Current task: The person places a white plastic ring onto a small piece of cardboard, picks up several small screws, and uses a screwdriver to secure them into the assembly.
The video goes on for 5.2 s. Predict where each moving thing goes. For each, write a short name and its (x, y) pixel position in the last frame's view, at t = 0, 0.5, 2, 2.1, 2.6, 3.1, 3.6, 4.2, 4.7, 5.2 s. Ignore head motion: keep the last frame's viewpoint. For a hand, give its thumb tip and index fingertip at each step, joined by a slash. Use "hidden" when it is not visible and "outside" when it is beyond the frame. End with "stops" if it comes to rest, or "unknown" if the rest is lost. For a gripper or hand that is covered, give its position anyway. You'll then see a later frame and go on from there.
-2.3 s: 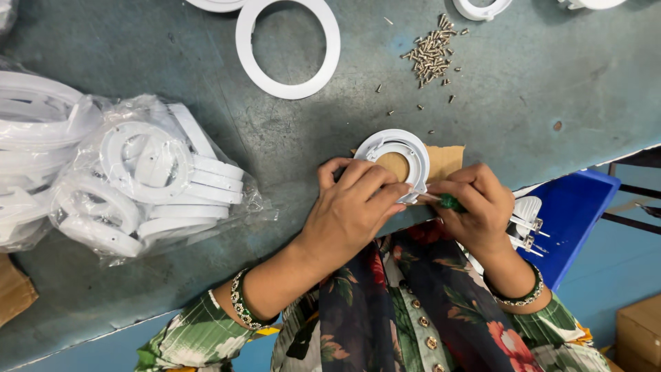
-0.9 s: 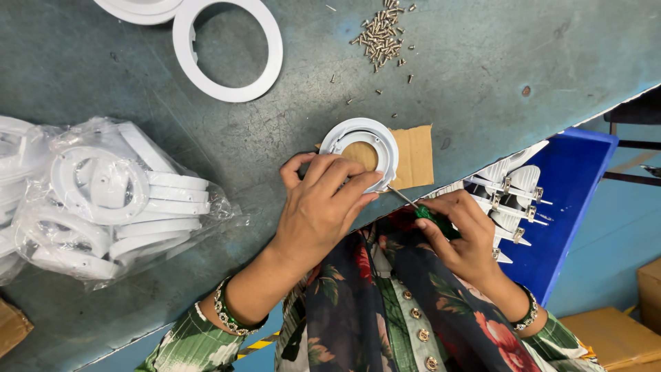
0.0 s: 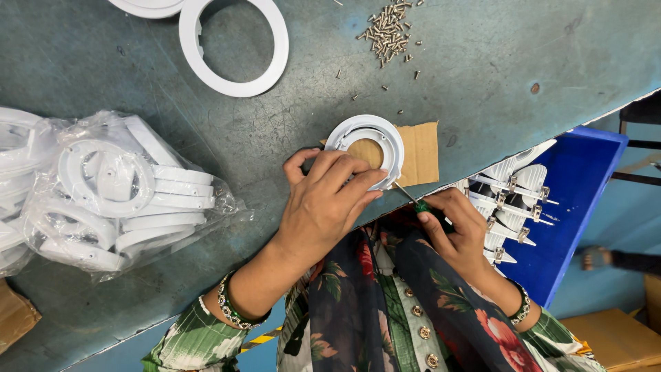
white plastic ring assembly: (365, 153) (367, 160) (368, 161) (367, 161) (369, 163) (365, 164) (357, 161) (348, 152) (403, 163) (403, 163)
green-handled screwdriver: (422, 208) (435, 198) (431, 203) (430, 203) (426, 209) (459, 198) (468, 193) (459, 187) (447, 186) (468, 189)
left hand: (379, 198)/(382, 174) (382, 202)/(387, 180) (378, 201)/(386, 184) (380, 202)/(387, 184) (379, 202)/(388, 187) (363, 186)/(372, 183) (377, 194)/(387, 183) (360, 180)/(361, 107) (425, 129)/(424, 92) (434, 121)/(433, 109)
right hand: (420, 212)/(426, 200) (430, 204)/(443, 192) (440, 192)/(425, 215) (434, 208)/(428, 208) (435, 192)/(423, 222) (465, 189)/(445, 198) (482, 194)/(455, 190) (468, 191)/(449, 187) (457, 191)/(436, 188) (469, 198)/(463, 182)

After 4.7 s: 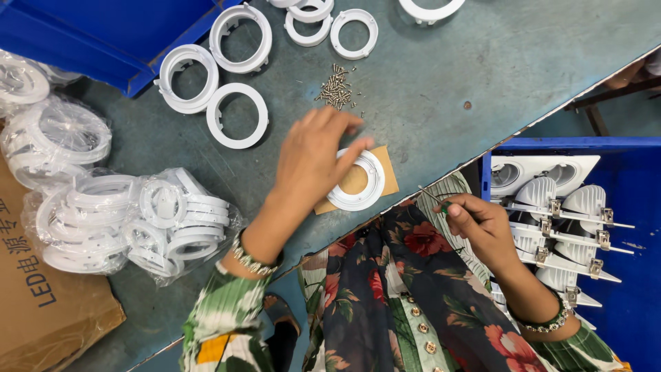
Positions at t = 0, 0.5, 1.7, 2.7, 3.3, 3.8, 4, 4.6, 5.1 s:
white plastic ring assembly: (354, 180) (354, 180) (354, 180) (343, 170) (344, 161) (364, 154) (368, 156) (355, 160) (358, 173)
green-handled screwdriver: (445, 207) (450, 200) (445, 180) (430, 174) (439, 183) (430, 190) (430, 196) (438, 201) (427, 203)
small metal screw: hidden hidden (391, 175) (390, 151) (402, 167) (389, 174) (389, 180) (403, 180) (389, 183)
left hand: (370, 152)/(359, 128) (375, 145)/(370, 138) (384, 178)/(383, 155) (366, 194)/(357, 175) (356, 188)/(351, 177) (385, 176)/(377, 161) (386, 175)/(380, 160) (374, 192)/(360, 168) (377, 198)/(373, 180)
right hand: (452, 209)/(439, 212) (451, 208)/(446, 196) (449, 182)/(446, 170) (430, 183)/(432, 170) (438, 190)/(440, 173) (430, 198)/(428, 182) (431, 205)/(429, 188) (439, 209)/(437, 194) (430, 212)/(437, 198)

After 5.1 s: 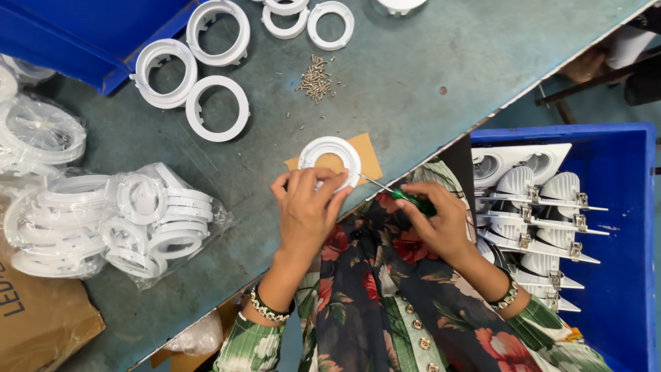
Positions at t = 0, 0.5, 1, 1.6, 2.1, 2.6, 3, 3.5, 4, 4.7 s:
white plastic ring assembly: (329, 166) (328, 166) (325, 167) (320, 174) (318, 175) (320, 175) (316, 176) (328, 189) (326, 192) (338, 181)
green-handled screwdriver: (398, 193) (400, 197) (400, 196) (404, 195) (398, 195) (408, 202) (398, 207) (401, 213) (403, 217) (406, 204)
small metal screw: (362, 176) (366, 184) (367, 187) (374, 196) (367, 193) (377, 197) (369, 204) (372, 208) (380, 212) hidden
left hand: (349, 190)/(344, 173) (346, 195)/(345, 171) (342, 196)/(339, 173) (328, 201)/(332, 177) (325, 202)/(329, 178) (332, 200)/(333, 179) (320, 204)/(329, 181) (338, 199)/(347, 179) (340, 202)/(341, 181) (349, 194)/(347, 186)
right hand: (401, 202)/(407, 188) (402, 204)/(410, 192) (402, 201)/(407, 189) (406, 194)/(406, 188) (390, 202)/(402, 189) (398, 211)/(411, 196) (394, 215)/(403, 200) (395, 219)/(404, 204) (398, 223)/(405, 208) (395, 215)/(406, 197)

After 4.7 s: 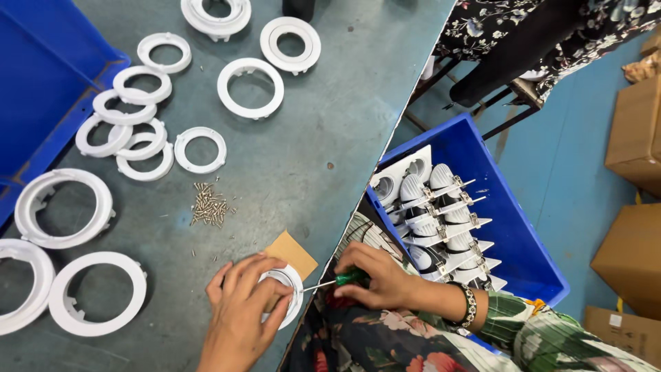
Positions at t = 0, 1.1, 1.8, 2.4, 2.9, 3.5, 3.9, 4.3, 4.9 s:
white plastic ring assembly: (273, 293) (268, 305) (265, 305) (266, 311) (269, 313) (268, 296) (278, 306) (273, 311) (272, 310)
green-handled screwdriver: (343, 279) (347, 276) (347, 279) (342, 298) (345, 300) (350, 274) (348, 288) (360, 287) (342, 285)
left hand: (289, 300)/(284, 294) (287, 310)/(276, 310) (285, 308)/(273, 312) (281, 315)/(275, 323) (275, 314)/(279, 310) (279, 300)/(277, 304) (292, 308)/(289, 303) (284, 308)/(284, 304) (284, 308)/(282, 305)
right hand: (339, 294)/(339, 273) (342, 271)/(347, 278) (347, 283)/(344, 283) (339, 307)/(338, 289) (341, 306)/(343, 297) (354, 279)/(350, 272) (348, 290)/(345, 281) (354, 273)/(360, 295) (340, 291)/(339, 277)

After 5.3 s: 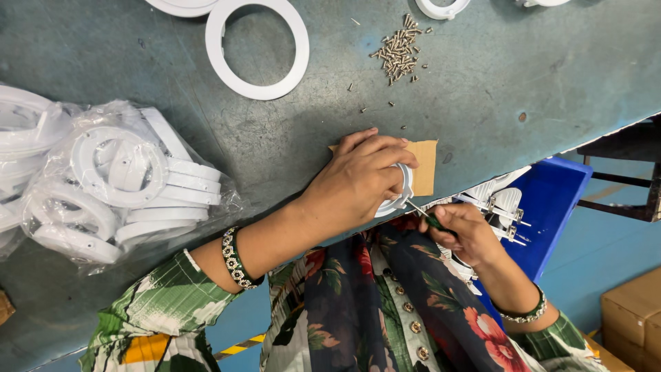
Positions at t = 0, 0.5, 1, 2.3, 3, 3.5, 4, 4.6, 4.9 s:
white plastic ring assembly: (381, 185) (382, 186) (392, 191) (374, 196) (385, 193) (379, 192) (375, 195) stops
green-handled screwdriver: (433, 221) (431, 223) (437, 217) (419, 233) (431, 222) (428, 224) stops
left hand: (395, 193)/(395, 189) (396, 193)/(396, 187) (402, 195)/(396, 191) (380, 203)/(381, 208) (394, 198)/(392, 199) (386, 202)/(386, 205) (388, 206)/(393, 203) (386, 206)/(383, 208) (387, 207)/(384, 211)
right hand: (440, 208)/(426, 228) (441, 221)/(427, 219) (438, 222)/(435, 212) (417, 221)/(408, 244) (428, 230)/(429, 219) (433, 226)/(422, 224) (424, 229)/(428, 220) (423, 237)/(423, 226) (417, 230)/(425, 221)

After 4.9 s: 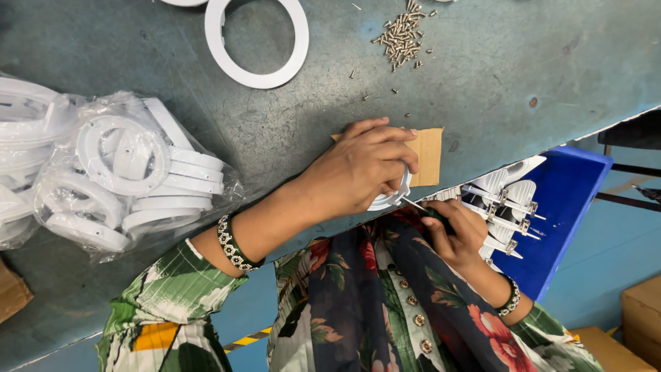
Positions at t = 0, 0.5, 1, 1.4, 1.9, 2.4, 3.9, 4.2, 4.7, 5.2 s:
green-handled screwdriver: (433, 213) (422, 224) (427, 220) (423, 226) (419, 220) (425, 215) (421, 218) (431, 211) (407, 218) (412, 205)
left hand: (390, 187)/(388, 191) (388, 186)/(383, 194) (377, 228)/(385, 199) (384, 213)/(386, 194) (397, 209)/(389, 184) (385, 216)/(394, 183) (388, 213)/(386, 186) (385, 213)/(383, 187) (379, 210)/(377, 186) (391, 206)/(382, 176)
right hand: (422, 214)/(430, 205) (431, 211)/(418, 228) (423, 220)/(428, 210) (416, 229)/(416, 218) (427, 213)/(409, 221) (423, 215)/(424, 203) (427, 209)/(414, 220) (422, 212)/(433, 201) (417, 213)/(404, 219) (419, 207)/(402, 208)

